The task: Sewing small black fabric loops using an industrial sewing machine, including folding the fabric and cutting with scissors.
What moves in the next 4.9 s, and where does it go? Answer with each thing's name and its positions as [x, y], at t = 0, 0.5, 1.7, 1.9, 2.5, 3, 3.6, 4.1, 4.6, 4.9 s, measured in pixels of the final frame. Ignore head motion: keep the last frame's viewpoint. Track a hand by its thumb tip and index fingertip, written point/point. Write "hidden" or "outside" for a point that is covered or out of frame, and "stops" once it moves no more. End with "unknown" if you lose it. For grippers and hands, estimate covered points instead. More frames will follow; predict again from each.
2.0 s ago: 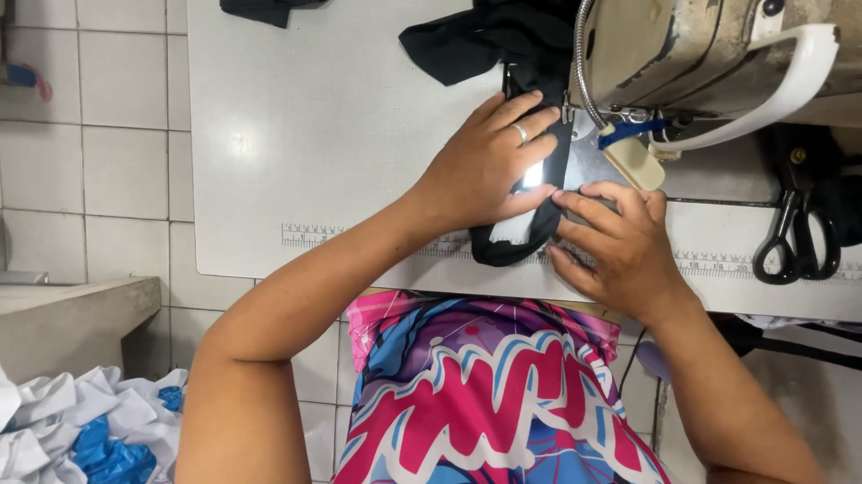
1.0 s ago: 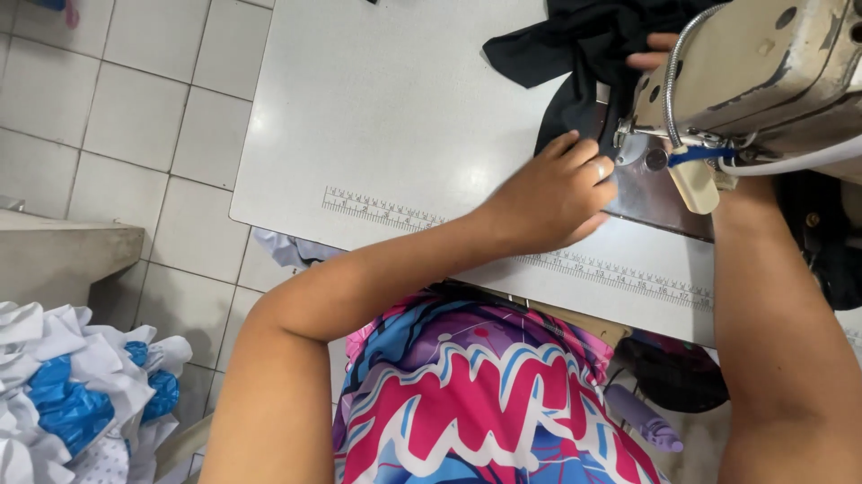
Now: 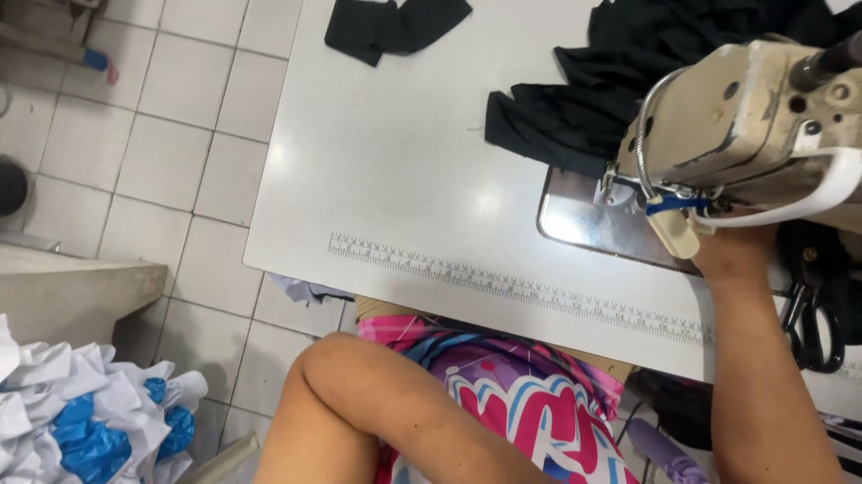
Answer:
black fabric loop: [395, 27] [395, 27] [554, 322] [557, 347] [557, 358] [555, 365] [541, 337] [544, 300] stops
left hand: [593, 404]/[638, 367] [549, 384]/[570, 371] [539, 333]/[551, 296] [557, 367]/[554, 346] [552, 376]/[552, 363] [541, 356]/[560, 344] [520, 309]/[517, 325] [530, 293]/[537, 298] [530, 300]/[536, 306] [521, 299]/[538, 297]
right hand: [596, 202]/[605, 184] [616, 190]/[630, 172] [559, 338]/[567, 340] [566, 360]/[560, 355] [565, 354]/[558, 355] [532, 352]/[537, 327] [597, 334]/[612, 330] [586, 313]/[576, 307] [551, 306]/[540, 312] [554, 317]/[543, 313]

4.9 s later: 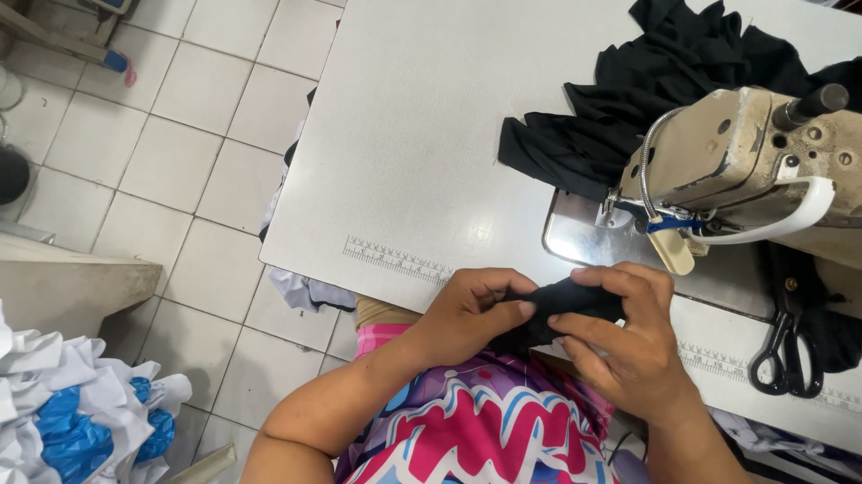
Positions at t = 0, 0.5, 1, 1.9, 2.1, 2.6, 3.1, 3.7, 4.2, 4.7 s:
black fabric loop: [555, 309] [550, 313] [545, 307] [534, 307] [533, 307] [544, 314] [559, 310] [563, 311] [575, 270] [568, 262]
left hand: [533, 307]/[549, 306] [541, 307]/[540, 311] [540, 310]/[545, 313] [538, 326]/[544, 317] [537, 326]/[542, 316] [508, 326]/[507, 339] [505, 338]/[503, 330] [515, 291]/[504, 290] [592, 203]/[595, 194] [603, 188]/[608, 171]
right hand: [562, 326]/[552, 321] [553, 328]/[547, 331] [550, 323]/[551, 318] [542, 322]/[539, 306] [544, 322]/[542, 312] [595, 316]/[598, 305] [643, 310]/[652, 304] [652, 324]/[665, 316] [622, 298]/[634, 289] [599, 290]/[607, 277]

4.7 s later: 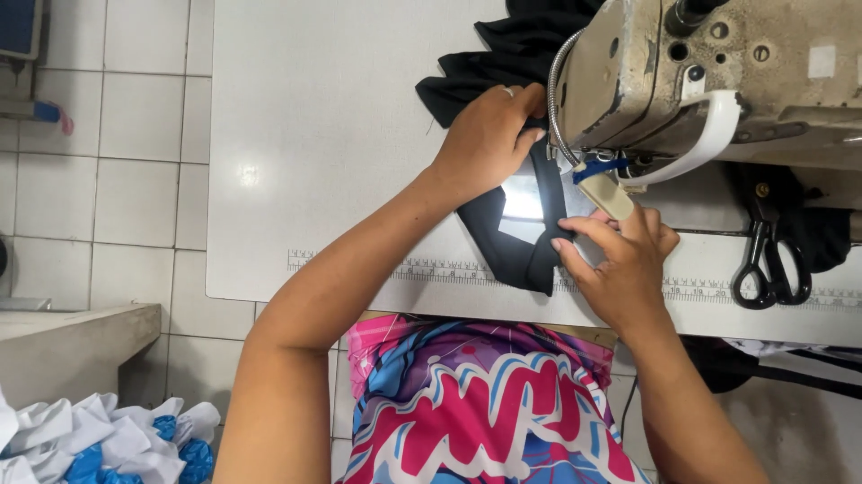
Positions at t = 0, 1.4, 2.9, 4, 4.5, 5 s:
black fabric loop: [519, 222] [518, 153] [508, 121] [480, 170] [474, 174] [476, 186]
left hand: [538, 133]/[538, 114] [495, 222]/[525, 214] [504, 177]/[535, 167] [482, 216]/[479, 200] [478, 219]/[477, 193] [495, 241]/[489, 202]
right hand: [557, 243]/[562, 228] [547, 227]/[548, 206] [544, 217]/[565, 169] [534, 230]/[545, 210] [501, 207]/[500, 186] [509, 222]/[501, 221]

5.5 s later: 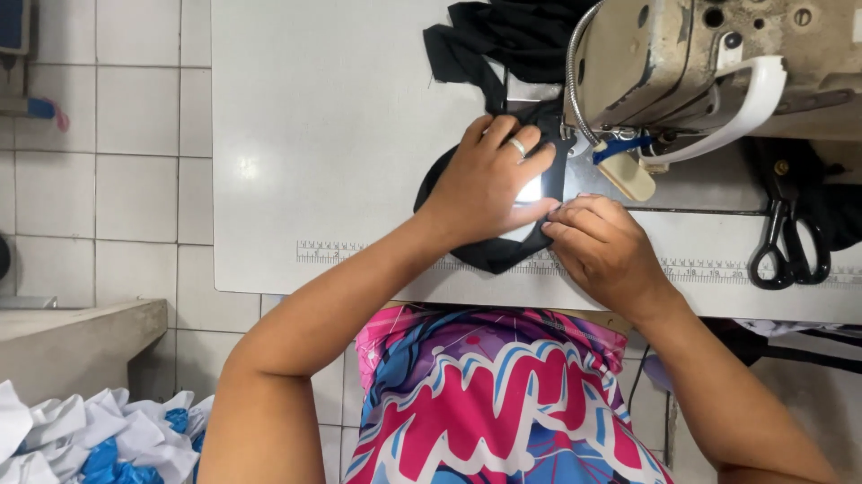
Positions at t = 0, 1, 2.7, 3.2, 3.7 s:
black fabric loop: [469, 63] [469, 63] [469, 63] [384, 9] [369, 54]
black fabric loop: [498, 195] [501, 192] [483, 157] [431, 114] [423, 195]
bunch of black fabric loops: [528, 27] [528, 27] [528, 27] outside outside
left hand: [554, 199]/[551, 150] [555, 188]/[546, 134] [557, 166]/[552, 87] [501, 106]/[474, 27] [431, 207]/[411, 151]

